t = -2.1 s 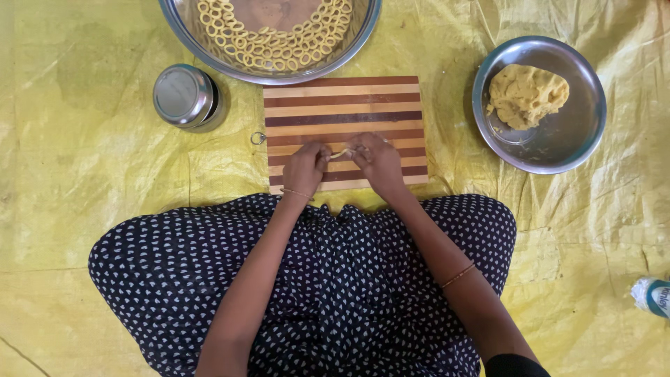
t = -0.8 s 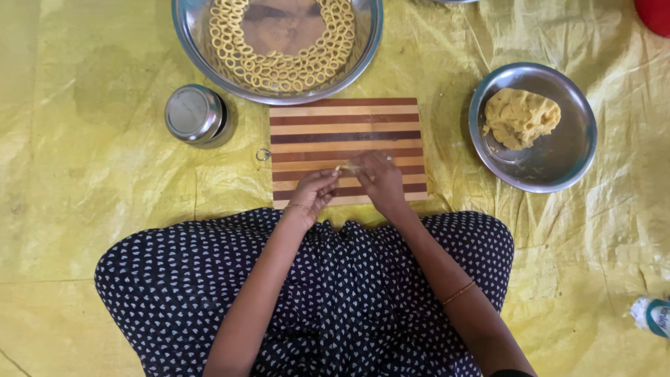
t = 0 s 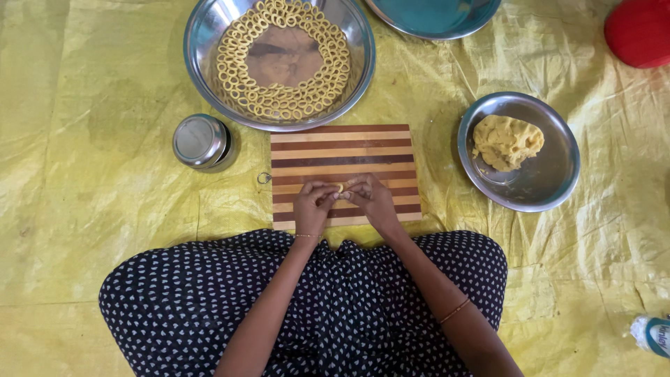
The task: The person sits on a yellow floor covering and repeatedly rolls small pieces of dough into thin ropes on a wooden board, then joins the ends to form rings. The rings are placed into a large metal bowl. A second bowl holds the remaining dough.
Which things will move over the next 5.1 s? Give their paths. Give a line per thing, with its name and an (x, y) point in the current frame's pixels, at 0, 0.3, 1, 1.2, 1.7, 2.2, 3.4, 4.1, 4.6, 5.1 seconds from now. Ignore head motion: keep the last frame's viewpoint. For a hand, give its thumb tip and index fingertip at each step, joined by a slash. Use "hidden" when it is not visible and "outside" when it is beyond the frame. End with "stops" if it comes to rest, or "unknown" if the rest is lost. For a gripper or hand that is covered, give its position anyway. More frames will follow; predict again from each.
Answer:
thin dough rope formed into a ring: (339, 188) (342, 189) (342, 192) (338, 190) (346, 196) (345, 202) stops
right hand: (346, 195)/(350, 185) (347, 194)/(351, 183) (351, 193)/(353, 182) (363, 194)/(352, 188) (348, 198)/(351, 191) (351, 206)/(351, 195) (349, 205)/(350, 195) (349, 204)/(347, 195) (347, 208)/(345, 198) (347, 208)/(347, 201)

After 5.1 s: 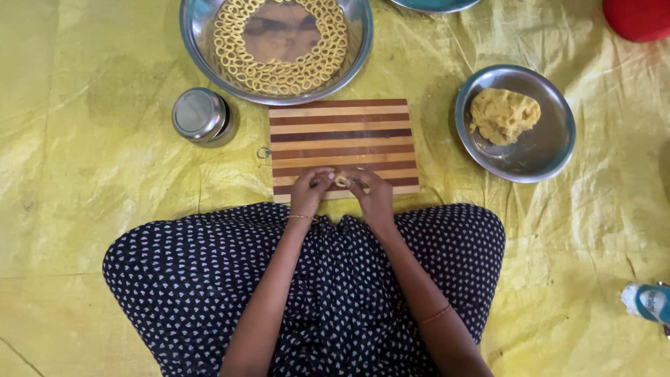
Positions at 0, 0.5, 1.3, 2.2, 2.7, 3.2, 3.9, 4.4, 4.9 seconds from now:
thin dough rope formed into a ring: (341, 181) (332, 152) (259, 52) hidden hidden hidden hidden hidden hidden
large lump of yellow dough: (505, 115) (505, 115) (505, 115) (505, 115) (505, 115) (499, 115) (485, 106) stops
small steel dough bowl: (515, 124) (515, 124) (515, 124) (515, 124) (515, 124) (515, 124) (500, 118) stops
left hand: (332, 179)/(333, 173) (273, 133)/(280, 133) (269, 121)/(277, 120) (270, 140)/(261, 131) (304, 179)/(266, 138) (305, 183)/(267, 140) (309, 185)/(273, 140) stops
right hand: (346, 184)/(347, 177) (343, 155)/(341, 151) (267, 49)/(259, 51) (470, 146)/(479, 136) (480, 145)/(509, 143) (475, 137)/(530, 129) (482, 134)/(497, 134) (472, 134)/(508, 131) (480, 129)/(497, 130)

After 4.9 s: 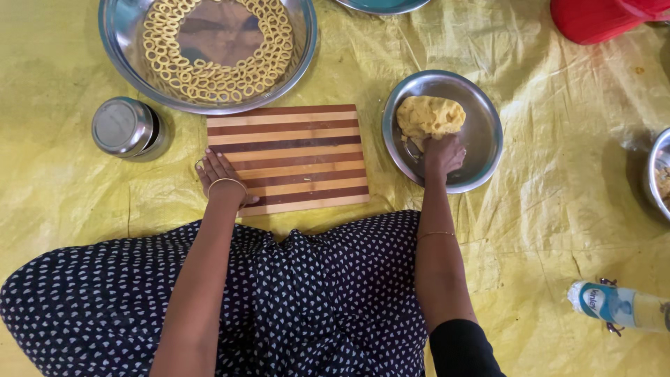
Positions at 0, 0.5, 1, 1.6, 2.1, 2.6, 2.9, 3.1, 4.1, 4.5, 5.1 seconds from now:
large lump of yellow dough: (430, 117) (433, 121) (420, 127) (407, 135) stops
small piece of yellow dough: hidden hidden (426, 146) (296, 172) (297, 162) (292, 155) (296, 149) (299, 136) (307, 156) stops
small steel dough bowl: (442, 131) (432, 139) (423, 138) (412, 144) stops
left hand: (258, 197)/(216, 152) (259, 199)/(218, 153) (259, 201)/(218, 155) (242, 163)/(236, 170) (238, 164)/(231, 177) (243, 164)/(236, 175) (249, 172)/(238, 170) (248, 170)/(241, 169) (241, 154)/(235, 164) stops
right hand: (427, 141)/(442, 141) (448, 138)/(451, 140) (419, 149)/(419, 146) (290, 174)/(298, 171) (282, 119)/(296, 144) (288, 161)/(293, 146) (278, 160)/(300, 137) (286, 132)/(304, 131) (289, 161)/(314, 150) (292, 109)/(304, 126) (302, 159)/(317, 163)

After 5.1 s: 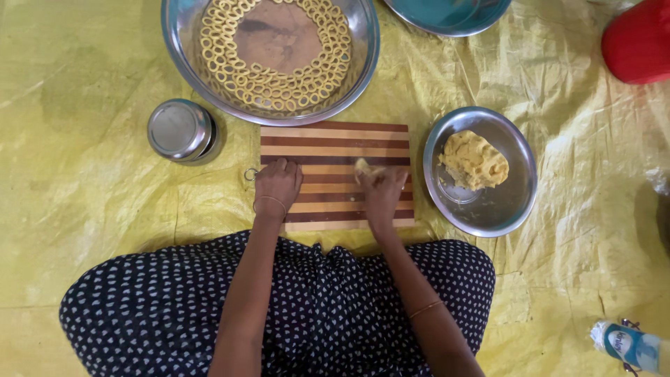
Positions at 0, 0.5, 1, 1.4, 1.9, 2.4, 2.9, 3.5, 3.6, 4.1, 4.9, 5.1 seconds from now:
small piece of yellow dough: (364, 168) (361, 182) (357, 196) (359, 144) (352, 189) (344, 201) (351, 187) (359, 168) (359, 173) (367, 163) stops
right hand: (360, 173)/(373, 177) (356, 117)/(364, 132) (337, 211)/(350, 201) (369, 99)/(387, 86) (321, 208)/(344, 179) (348, 206)/(354, 198) (331, 149)/(345, 146) (320, 188)/(346, 157) (338, 183)/(349, 164) (399, 159)/(396, 163) (377, 164)/(386, 155) (378, 161)/(379, 153)

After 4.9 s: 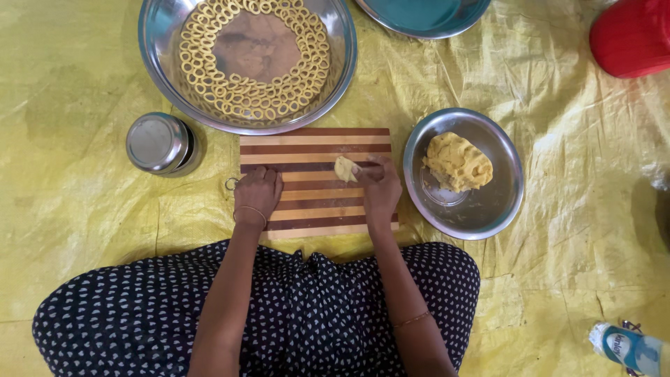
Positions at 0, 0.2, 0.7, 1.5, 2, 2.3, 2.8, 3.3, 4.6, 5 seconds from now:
small piece of yellow dough: (347, 169) (347, 170) (347, 170) (365, 171) (351, 172) (351, 172) (351, 172) (351, 172) (353, 175) (348, 171)
round steel container lid: (156, 142) (156, 142) (156, 142) (185, 137) (177, 132) (118, 121) (129, 121) (177, 141) (169, 135) (169, 135)
left hand: (279, 175)/(271, 181) (278, 175)/(271, 181) (278, 176)/(270, 182) (220, 144)/(139, 121) (207, 136)/(125, 112) (138, 120)/(58, 120) (150, 123)/(67, 116) (210, 152)/(137, 117) (294, 183)/(266, 151) (288, 172)/(261, 152)
right hand: (359, 171)/(369, 162) (362, 168)/(362, 160) (378, 183)/(380, 161) (371, 182)/(375, 170) (310, 177)/(317, 148) (175, 174)/(181, 140) (173, 142)/(177, 135) (282, 143)/(279, 142) (356, 189)/(352, 173) (342, 177)/(346, 156)

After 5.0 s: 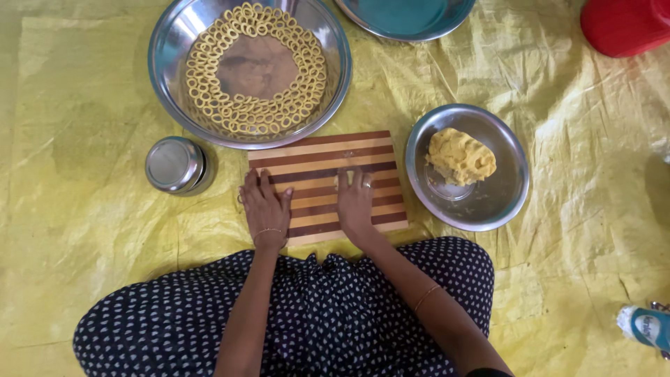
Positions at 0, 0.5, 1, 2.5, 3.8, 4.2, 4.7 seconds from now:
small piece of yellow dough: (348, 180) (353, 180) (349, 182) (352, 186) (350, 186) (362, 147) (344, 208)
right hand: (343, 186)/(346, 165) (355, 199)/(350, 174) (367, 179)/(358, 180) (386, 152)/(388, 162) (319, 196)/(345, 169) (366, 95)/(398, 75) (316, 225)/(341, 197)

